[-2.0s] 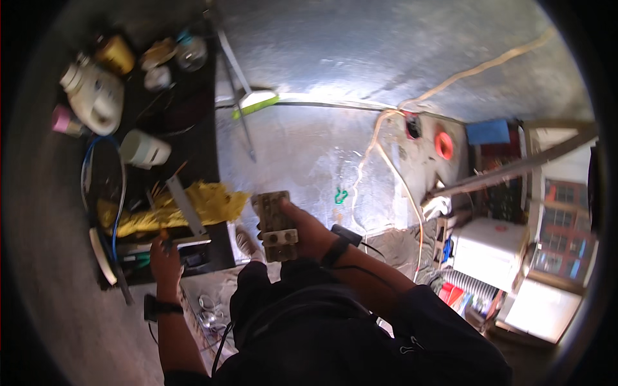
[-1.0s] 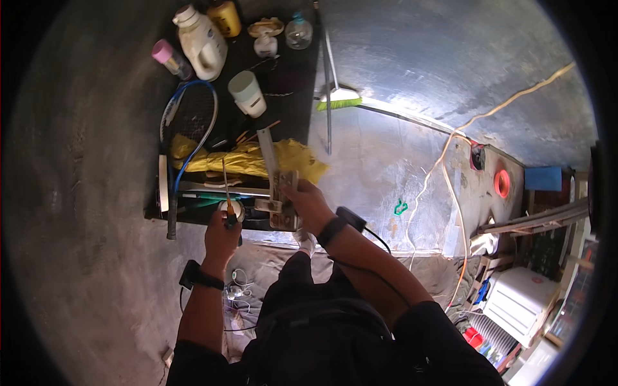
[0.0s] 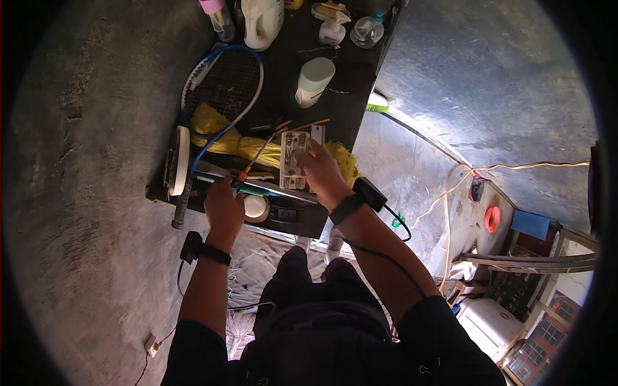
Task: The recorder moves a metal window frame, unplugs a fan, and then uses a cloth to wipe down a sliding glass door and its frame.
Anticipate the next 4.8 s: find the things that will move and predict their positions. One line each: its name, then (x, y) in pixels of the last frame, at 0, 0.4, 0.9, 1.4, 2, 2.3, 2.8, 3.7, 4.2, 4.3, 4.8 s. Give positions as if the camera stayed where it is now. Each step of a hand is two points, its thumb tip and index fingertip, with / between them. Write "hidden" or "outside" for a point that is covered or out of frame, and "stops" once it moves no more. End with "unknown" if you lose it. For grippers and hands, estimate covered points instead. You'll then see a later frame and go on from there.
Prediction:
orange and green handled screwdriver: (245, 171) (242, 175) (233, 171) hidden hidden hidden hidden hidden hidden hidden hidden
rusty metal ladder frame: (528, 262) (528, 262) (528, 262) (528, 262) (528, 262) (528, 262) (528, 262) (528, 262) (528, 262) (528, 262) (579, 213)
left hand: (240, 195)/(230, 178) (234, 199)/(224, 182) (252, 252)/(246, 237) (347, 285)/(353, 272) (425, 277)/(432, 267) (446, 263)/(452, 253) (463, 272)/(467, 263) (492, 278)/(495, 269) (546, 260)/(550, 251) (554, 260)/(559, 250) (565, 254)/(570, 244)
right hand: (297, 153)/(297, 147) (312, 159)/(311, 149) (385, 249)/(376, 241) (403, 341)/(398, 337) (402, 355)/(396, 352) (431, 346)/(425, 342) (433, 346)/(427, 343) (475, 337)/(471, 334) (502, 315)/(499, 312) (505, 310)/(504, 308) (517, 293)/(515, 290)

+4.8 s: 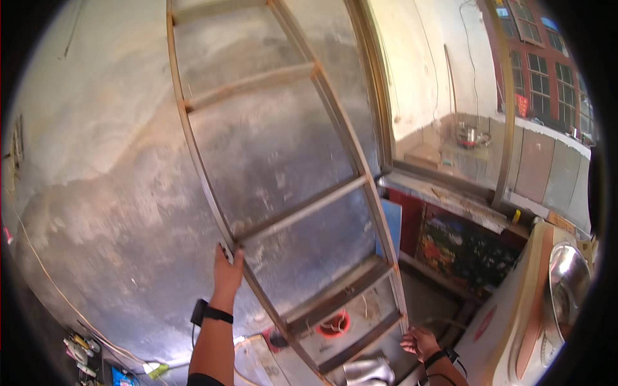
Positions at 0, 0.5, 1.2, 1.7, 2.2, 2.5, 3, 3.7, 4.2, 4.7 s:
rusty metal ladder frame: (285, 164) (268, 137) (270, 136) (283, 134) (292, 134) (290, 133) (279, 132) (264, 149) (262, 156) (303, 244)
left hand: (240, 253)/(218, 244) (238, 254)/(227, 247) (242, 257)/(227, 246) (251, 258)/(235, 246) (253, 258)/(236, 243) (252, 258)/(234, 243) (249, 260)/(233, 248) (246, 261)/(236, 256) (248, 265)/(239, 261) (238, 263)/(234, 261)
right hand: (413, 330)/(409, 331) (421, 307)/(417, 307) (407, 308)/(402, 307) (385, 315)/(381, 313) (380, 294)/(378, 296) (374, 251)/(374, 251) (375, 181)/(386, 173) (376, 179)/(365, 182) (381, 180)/(370, 186) (386, 171)/(379, 176)

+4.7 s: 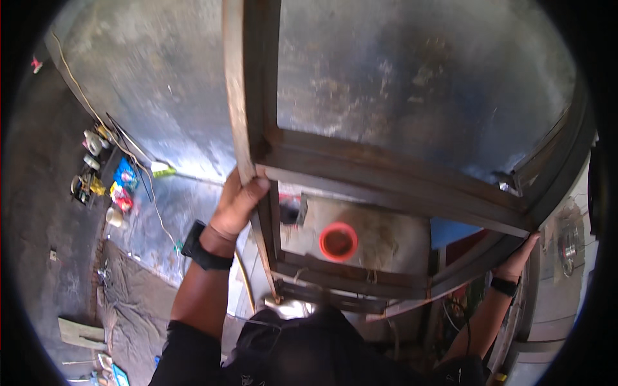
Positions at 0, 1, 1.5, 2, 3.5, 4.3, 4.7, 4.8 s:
rusty metal ladder frame: (391, 164) (275, 195) (42, 217) (22, 213) (80, 24) (95, 16) outside outside
left hand: (265, 183)/(273, 160) (112, 223)/(143, 163) unknown
right hand: (540, 235)/(527, 218) (562, 283)/(557, 247) unknown

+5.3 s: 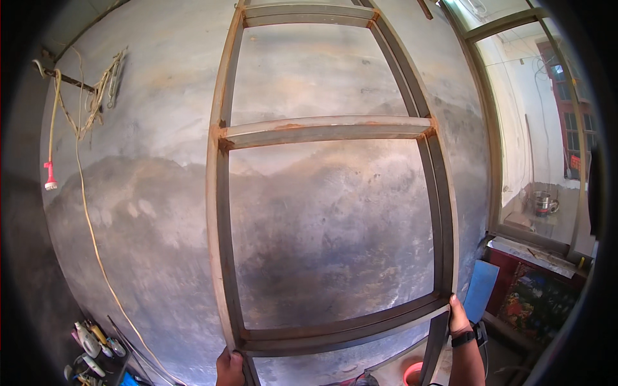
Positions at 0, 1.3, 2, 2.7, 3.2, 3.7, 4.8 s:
rusty metal ladder frame: (330, 207) (305, 220) (332, 241) (333, 224) (352, 328) outside (356, 376)
long cream electrical cable: (97, 251) (97, 251) (97, 251) (97, 251) (97, 251) (97, 251) outside
left hand: (234, 351)/(242, 345) (223, 367)/(238, 365) outside outside/(278, 380) (248, 377)/(260, 369) (247, 385)/(249, 372) unknown
right hand: (455, 295)/(439, 294) (426, 335)/(417, 335) (461, 318)/(444, 324) (448, 320)/(442, 321) (452, 308)/(443, 312) (454, 312)/(441, 317) (455, 306)/(444, 312)

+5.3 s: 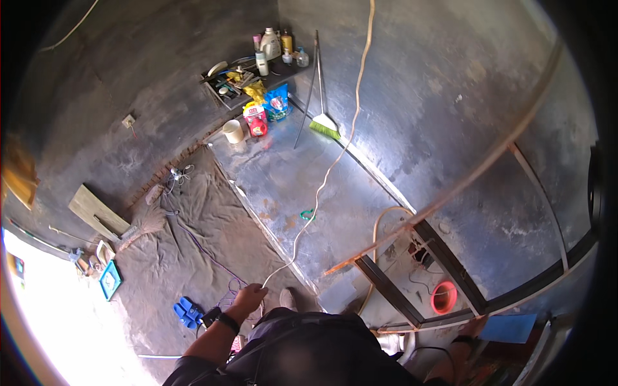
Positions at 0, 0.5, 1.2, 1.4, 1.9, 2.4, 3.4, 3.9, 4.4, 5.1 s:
long cream electrical cable: (356, 116) (374, 63) (374, 63) (374, 63) (374, 63) (374, 63) (374, 63) (374, 63) hidden hidden
left hand: (267, 289)/(262, 287) (221, 287)/(224, 288) (201, 228)/(206, 234) (200, 202)/(203, 208) (204, 156)/(206, 160) (212, 132)/(213, 134) (244, 113)/(239, 120) (234, 108)/(232, 111) (208, 142)/(207, 148) (183, 194)/(186, 199)
right hand: (487, 312)/(477, 308) (364, 262)/(359, 269) (324, 198)/(322, 208) (319, 168)/(317, 178) (315, 158)/(313, 170) (297, 149)/(294, 159) (321, 181)/(314, 193) (320, 136)/(316, 146) (310, 106)/(311, 117) (225, 113)/(231, 119)

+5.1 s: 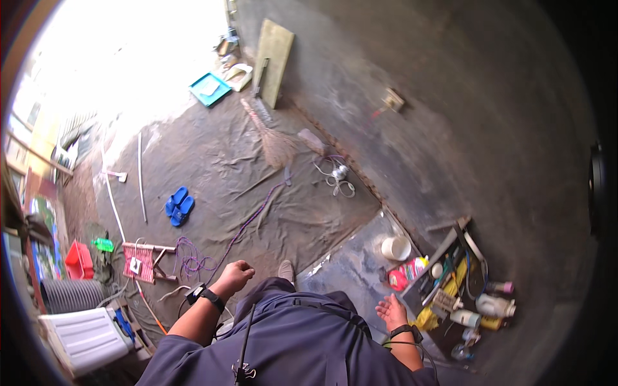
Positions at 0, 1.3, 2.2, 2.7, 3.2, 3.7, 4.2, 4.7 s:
left hand: (254, 272)/(252, 272) (144, 167)/(147, 173) (121, 97)/(122, 99) (106, 80)/(109, 83) (104, 73)/(105, 73) (98, 67)/(99, 67) (99, 68)/(100, 69) (91, 74)/(92, 75)
right hand: (395, 294)/(386, 298) (237, 93)/(242, 104) (155, 61)/(157, 64) (130, 53)/(131, 57) (123, 50)/(124, 52) (119, 43)/(119, 45) (111, 53)/(111, 54) (102, 60)/(103, 60)

